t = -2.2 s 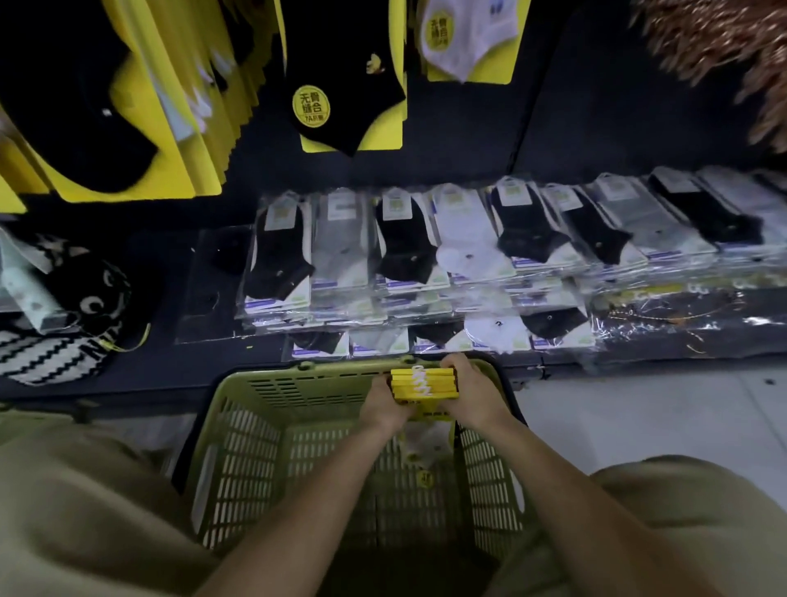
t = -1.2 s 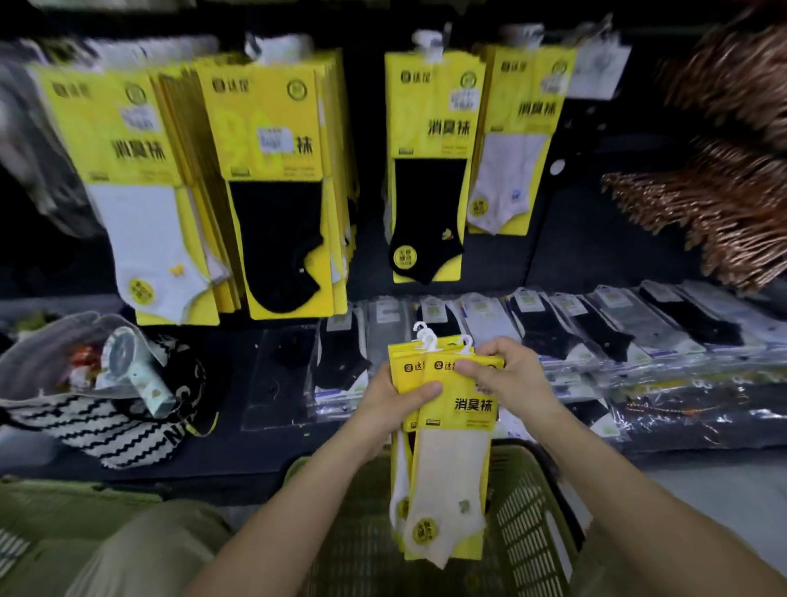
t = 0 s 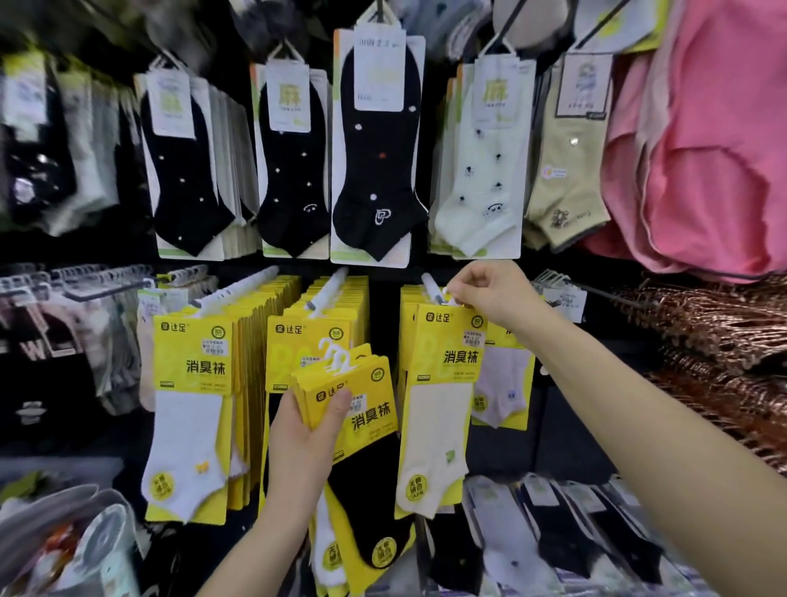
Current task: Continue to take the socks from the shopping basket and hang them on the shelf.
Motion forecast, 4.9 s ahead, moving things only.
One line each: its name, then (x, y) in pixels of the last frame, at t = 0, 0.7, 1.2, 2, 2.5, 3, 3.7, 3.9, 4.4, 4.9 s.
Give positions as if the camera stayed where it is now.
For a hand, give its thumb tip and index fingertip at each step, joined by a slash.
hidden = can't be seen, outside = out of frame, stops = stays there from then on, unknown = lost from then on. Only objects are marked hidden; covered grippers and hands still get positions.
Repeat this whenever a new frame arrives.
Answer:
black socks on yellow card: (364, 465) (387, 465) (456, 464) (446, 418) (463, 436) hidden hidden hidden hidden hidden
white butterfly socks on yellow card: hidden hidden hidden (368, 459) (406, 467) (474, 430) (460, 412) (460, 412) hidden hidden
grey socks on yellow card: hidden hidden hidden hidden hidden (378, 455) (387, 446) (411, 446) (455, 425) (449, 419)
cream socks on yellow card: hidden hidden hidden hidden hidden hidden hidden hidden (371, 434) (377, 453)
left hand: (345, 389)/(332, 376) (371, 376)/(362, 362) (416, 372)/(416, 363) (348, 365)/(351, 349) (399, 362)/(399, 355) (351, 350)/(363, 344) (367, 341)/(377, 347) (403, 344)/(406, 342) (348, 351)/(350, 343) (370, 365)/(371, 361)
right hand: (449, 286)/(450, 295) (446, 286)/(456, 296) (448, 354)/(457, 345) (453, 316)/(450, 315) (426, 362)/(442, 365) (492, 332)/(494, 352) (467, 328)/(481, 327) (443, 346)/(451, 359) (479, 325)/(478, 335) (475, 335)/(483, 345)

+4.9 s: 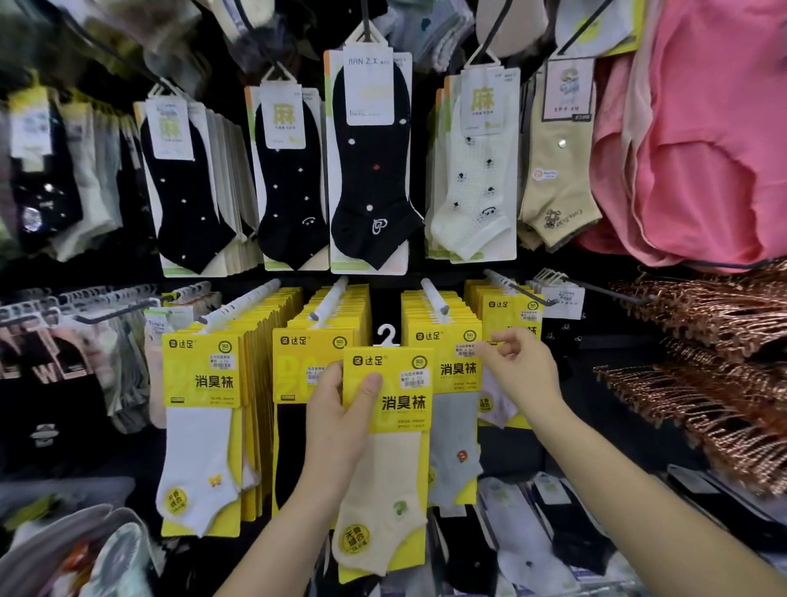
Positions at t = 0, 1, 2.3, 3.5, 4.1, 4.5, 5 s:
cream socks on yellow card: (386, 458) (446, 422) (445, 413) stops
left hand: (375, 372)/(376, 368) (430, 387)/(423, 359) (393, 297)/(408, 299) (411, 314)/(432, 317) (339, 373)/(327, 338) (317, 383)/(317, 360) (278, 358)/(316, 353)
right hand: (476, 337)/(485, 347) (464, 347)/(483, 358) (481, 306)/(462, 310) (480, 319)/(451, 324) (400, 387)/(412, 343) (332, 400)/(346, 372) (341, 371)/(352, 353)

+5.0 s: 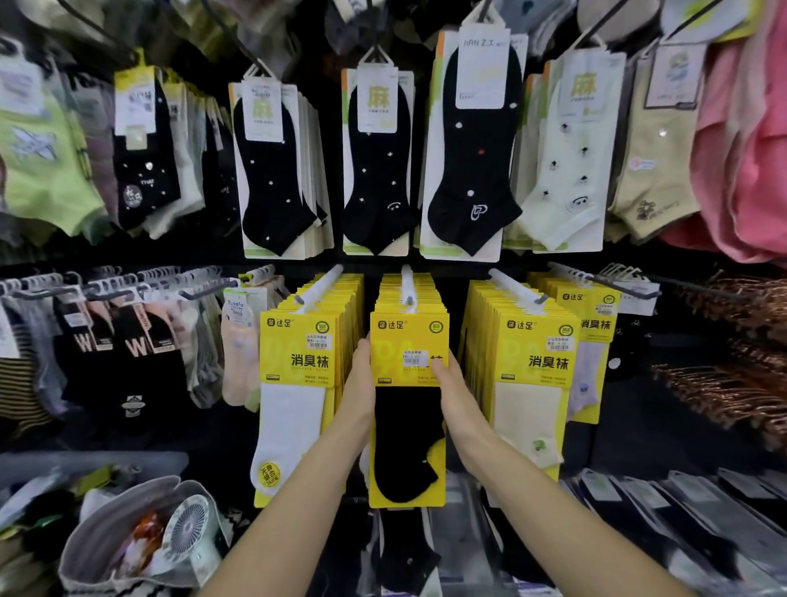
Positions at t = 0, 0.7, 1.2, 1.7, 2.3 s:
left hand: (369, 340)/(401, 337) (269, 360)/(287, 341) (282, 400)/(299, 388) (317, 405)/(307, 367) (411, 406)/(397, 375)
right hand: (432, 355)/(434, 339) (312, 407)/(336, 371) (311, 431)/(329, 385) (387, 438)/(395, 393) (414, 422)/(426, 381)

